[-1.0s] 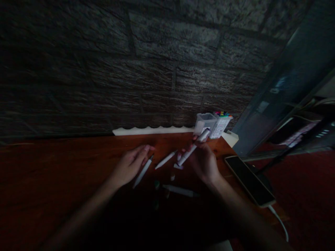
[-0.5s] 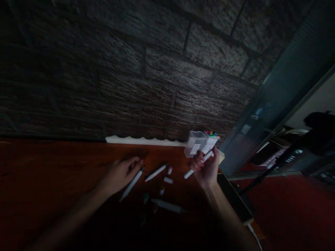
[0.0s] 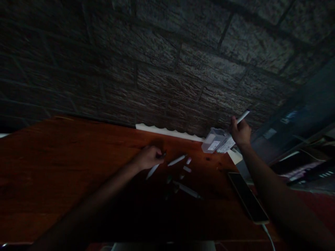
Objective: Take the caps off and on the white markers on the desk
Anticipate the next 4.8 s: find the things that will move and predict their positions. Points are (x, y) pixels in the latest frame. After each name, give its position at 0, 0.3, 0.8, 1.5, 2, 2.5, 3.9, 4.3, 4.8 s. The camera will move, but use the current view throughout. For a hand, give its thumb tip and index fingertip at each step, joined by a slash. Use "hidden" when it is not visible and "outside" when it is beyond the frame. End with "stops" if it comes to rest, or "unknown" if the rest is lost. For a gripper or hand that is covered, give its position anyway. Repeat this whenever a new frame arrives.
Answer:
white marker: (239, 121) (229, 125) hidden hidden hidden hidden hidden hidden hidden
white dual-tip marker: (155, 167) (165, 158) (167, 154) (167, 156) (167, 155) (166, 152) (166, 165) (171, 169) (155, 148)
white marker cap with brownish end: (182, 176) (182, 176) (182, 176) (182, 176) (182, 176) (182, 176) (195, 158) (184, 162) (153, 135)
white marker cap with brownish end: (176, 189) (176, 189) (176, 189) (176, 189) (176, 189) (176, 189) (176, 189) (176, 189) (177, 181)
left hand: (163, 159)/(163, 159) (168, 150)/(170, 146) (167, 148)/(170, 142) (168, 152)/(172, 145) (167, 149)/(171, 142) (165, 148)/(169, 141) (172, 165)/(175, 159) (175, 171)/(180, 164) (150, 127)/(162, 142)
right hand: (233, 117)/(233, 125) (224, 123)/(225, 125) (209, 145)/(207, 144) (184, 176)/(180, 171) (191, 174)/(190, 169) (196, 192)/(193, 188) (198, 161)/(197, 157) (189, 168)/(186, 159) (178, 191)/(173, 184)

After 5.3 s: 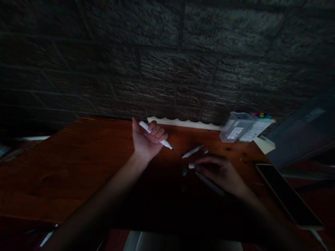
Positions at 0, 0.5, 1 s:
white dual-tip marker: (156, 135) (175, 141) (214, 142)
white marker cap with brownish end: (144, 125) (160, 132) (196, 148)
white marker cap with brownish end: (193, 165) (194, 153) (233, 136)
left hand: (135, 118)/(147, 130) (156, 122)/(166, 136) (195, 154)/(199, 145)
right hand: (197, 169)/(194, 164) (198, 158)/(197, 152) (223, 142)/(220, 136)

